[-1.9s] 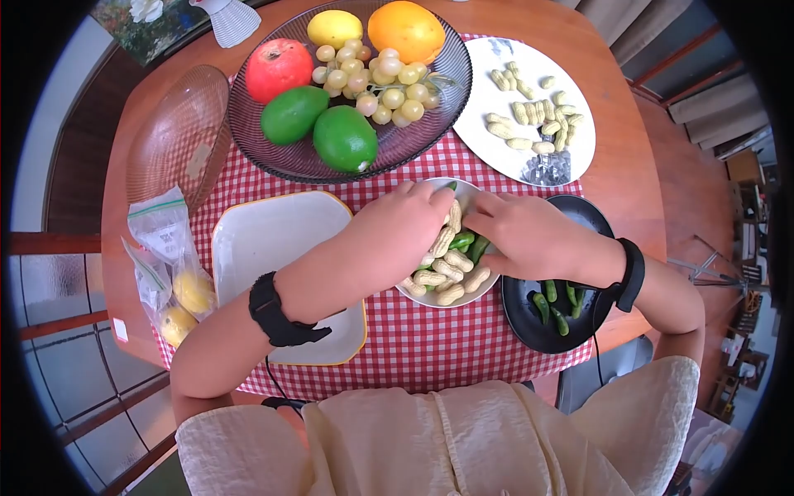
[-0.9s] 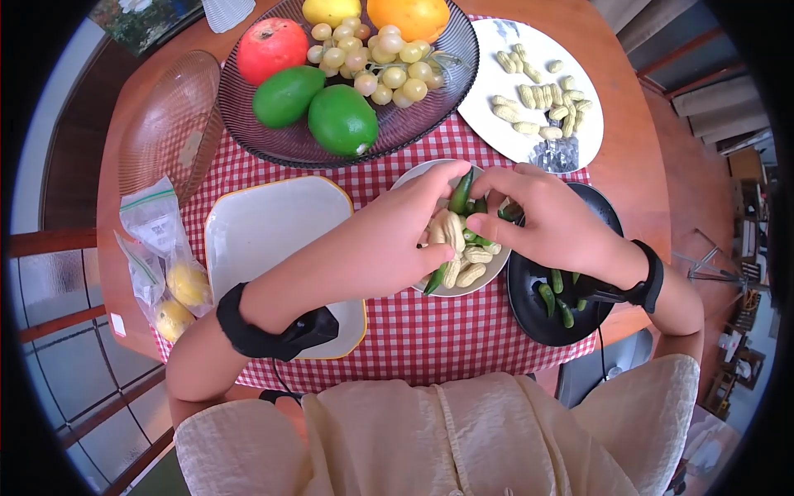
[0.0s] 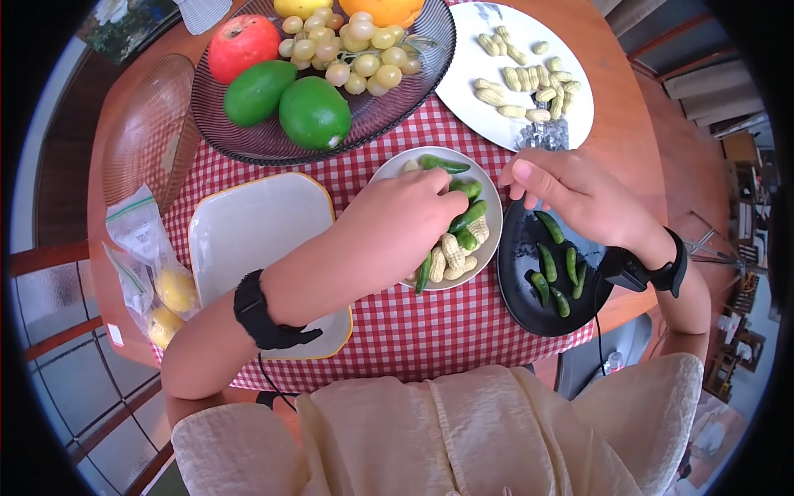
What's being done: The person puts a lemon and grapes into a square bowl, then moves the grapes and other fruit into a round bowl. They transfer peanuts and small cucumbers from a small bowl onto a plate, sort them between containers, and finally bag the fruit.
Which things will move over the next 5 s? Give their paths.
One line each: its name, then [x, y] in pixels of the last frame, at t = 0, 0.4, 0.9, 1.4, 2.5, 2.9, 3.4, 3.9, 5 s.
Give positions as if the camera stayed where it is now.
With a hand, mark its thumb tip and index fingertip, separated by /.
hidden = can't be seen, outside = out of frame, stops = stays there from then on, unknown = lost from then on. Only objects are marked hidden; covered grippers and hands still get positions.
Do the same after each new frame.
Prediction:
handful of small green cucumbers: [543, 275] [543, 275] [543, 275] hidden [453, 169] [430, 206] [438, 209] [438, 209] hidden
small green cucumber: [572, 264] [572, 264] [572, 264] hidden [529, 213] hidden hidden hidden hidden
pair of small green cucumbers: [569, 291] [569, 291] [569, 291] [569, 291] [569, 291] [569, 291] [569, 291] [571, 296] [448, 174]
left hand: [437, 228]/[453, 209] [417, 272]/[434, 253] [513, 277]/[540, 250] [546, 260]/[562, 242] [475, 208]/[473, 187] [414, 197]/[419, 176] [419, 214]/[428, 184] [423, 219]/[431, 186] [377, 206]/[411, 183]
right hand: [518, 163]/[517, 190] [523, 174]/[527, 198] [572, 221]/[582, 207] [578, 273]/[593, 266] [538, 239]/[554, 233] [518, 238]/[530, 234] [590, 264]/[604, 247] [582, 287]/[596, 281] [449, 207]/[485, 189]

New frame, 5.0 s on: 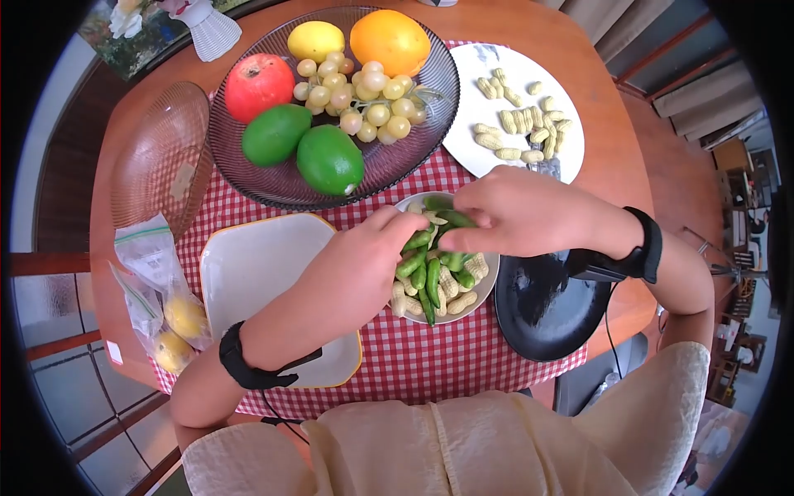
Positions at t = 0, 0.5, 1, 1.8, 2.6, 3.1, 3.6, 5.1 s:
handful of peanuts in shells: [509, 130] [509, 130] [509, 130] hidden hidden hidden [432, 256] [421, 226]
handful of peanuts in shells: [548, 131] [548, 131] [543, 123] [535, 111] [531, 141] [526, 169] [460, 257] [471, 258]
left hand: [388, 249]/[418, 227] [402, 271]/[430, 243] [479, 241]/[491, 220] [499, 136]/[490, 90] [535, 121]/[529, 104] [455, 273]/[480, 255] [406, 271]/[430, 228] [415, 246]/[384, 204]
right hand: [454, 251]/[484, 232] [531, 185]/[532, 158] [512, 134]/[526, 101] [532, 122]/[530, 105] [540, 117]/[532, 103] [519, 176]/[505, 163] [453, 272]/[440, 247] [499, 203]/[492, 198]

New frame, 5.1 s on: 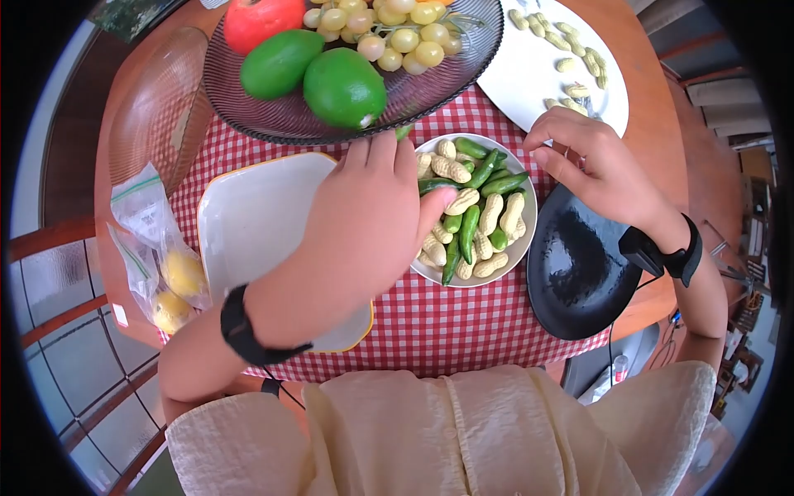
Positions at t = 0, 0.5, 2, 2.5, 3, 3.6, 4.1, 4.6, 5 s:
handful of peanuts in shells: [589, 64] [589, 64] hidden [583, 128] [507, 218] [492, 206] [513, 198] [513, 198] hidden
handful of peanuts in shells: [541, 27] [541, 27] [541, 27] [541, 27] [541, 27] [541, 27] [541, 27] [541, 27] [528, 14]
left hand: [443, 195]/[408, 144] [454, 282]/[490, 217] [590, 95]/[573, 78] [484, 221]/[508, 204] [415, 239]/[447, 194] [403, 253]/[426, 229] [405, 252]/[429, 220] [417, 234]/[449, 186] [486, 229]/[521, 187]
right hand: [544, 155]/[536, 148] [586, 118]/[581, 109] [582, 78]/[576, 63] [589, 147]/[578, 127] [521, 236]/[497, 212] [506, 200]/[474, 164] [559, 167]/[539, 127] [567, 56]/[575, 21] [509, 21]/[537, 3]

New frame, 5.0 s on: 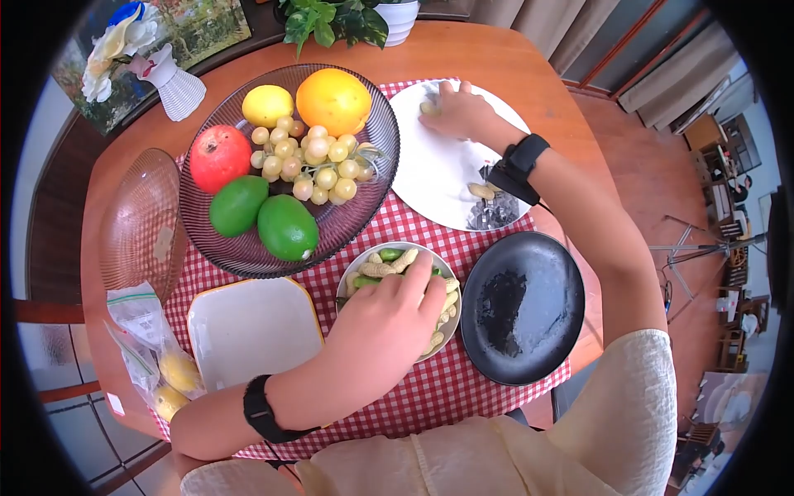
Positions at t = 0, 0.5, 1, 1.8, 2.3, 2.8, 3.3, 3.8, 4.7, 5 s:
handful of peanuts in shells: [437, 107] [464, 116] [509, 150] [514, 163] [443, 256] [408, 271] [408, 262] [408, 262] hidden hidden
few peanuts in shells: [484, 190] [484, 190] [497, 182] [433, 228] [377, 268] hidden hidden hidden hidden hidden
single peanut in shell: hidden hidden [497, 133] [497, 133] [497, 133] [497, 133] [497, 133] [497, 133] [405, 292] [397, 296]
left hand: [409, 318]/[429, 281] [452, 247]/[459, 226] [475, 186]/[467, 157] [467, 246]/[477, 214] [370, 322]/[377, 285] [351, 332]/[361, 302] [352, 327]/[384, 288] [356, 334]/[383, 290] [338, 338]/[346, 315] [338, 344]/[354, 317]
right hand: [420, 120]/[446, 90] [465, 121]/[460, 117] [510, 167]/[503, 157] [498, 179]/[496, 170] [440, 271]/[430, 257] [433, 316]/[412, 296] [435, 330]/[405, 312] [511, 144]/[503, 112] [418, 301]/[405, 277] [411, 299]/[407, 276]

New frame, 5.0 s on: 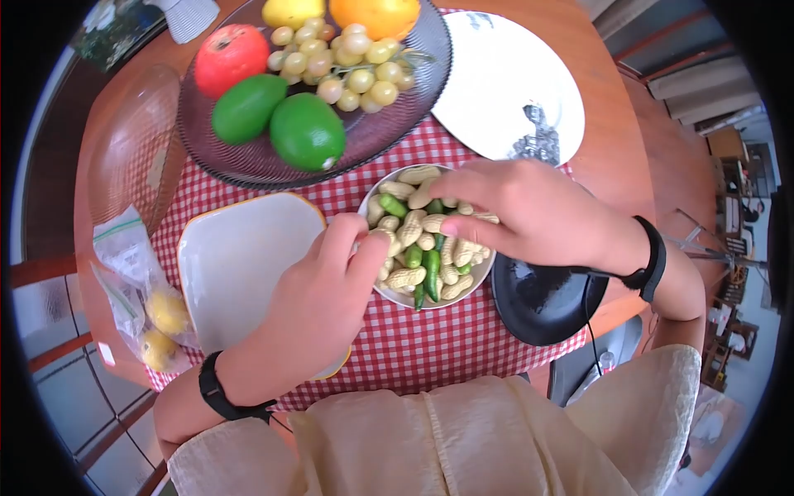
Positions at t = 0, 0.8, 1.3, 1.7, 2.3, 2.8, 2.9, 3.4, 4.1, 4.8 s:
black round plate: [551, 264] [555, 261] [554, 260] [593, 227] [537, 85] [511, 81] [509, 80] [507, 81] [514, 74] [532, 65]
white plate with gray pattern: [507, 89] [507, 89] [507, 89] [507, 89] [507, 89] [507, 89] [507, 89] [505, 91] [511, 82] [524, 72]
left hand: [356, 279]/[381, 246] [502, 351]/[508, 340] [522, 334]/[526, 312] [581, 304]/[575, 266] [536, 66]/[492, 60] [498, 63]/[442, 59] [494, 61]/[439, 58] [491, 67]/[446, 57] [496, 68]/[439, 53] [520, 55]/[464, 50]
right hand: [455, 228]/[450, 201] [580, 188]/[582, 193] [589, 191]/[585, 204] [620, 152]/[611, 166] [582, 52]/[574, 68] [555, 46]/[553, 65] [553, 46]/[551, 66] [547, 47]/[561, 69] [572, 27]/[562, 58] [585, 31]/[573, 54]

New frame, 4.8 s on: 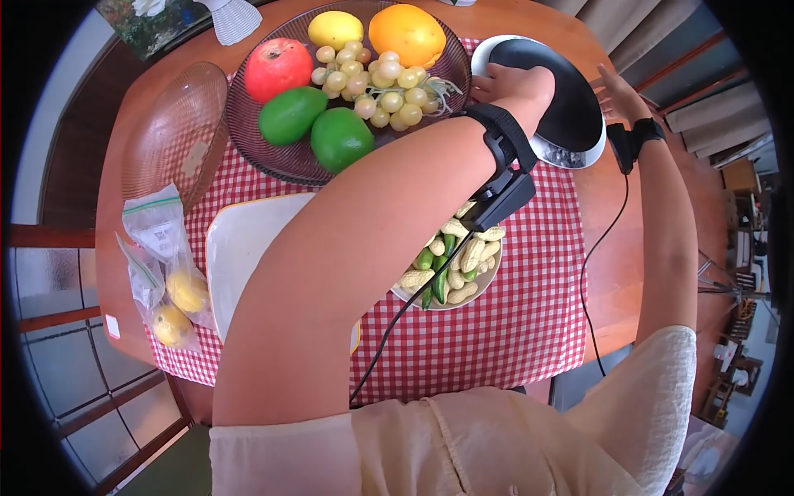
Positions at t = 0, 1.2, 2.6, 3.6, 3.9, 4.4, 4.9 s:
small round white bowl: [443, 248] [440, 246] [564, 268] [553, 273] stops
left hand: [533, 86]/[484, 79] [414, 207]/[412, 199] [534, 257]/[532, 232] [367, 281]/[374, 268] [205, 250]/[225, 217] [220, 255]/[217, 219] [219, 242]/[231, 230]
right hand: [598, 63]/[587, 85] [497, 178]/[476, 220] [593, 181]/[580, 228] [587, 171]/[589, 190] [438, 225]/[431, 260] [322, 234]/[324, 260] [325, 214]/[326, 257]

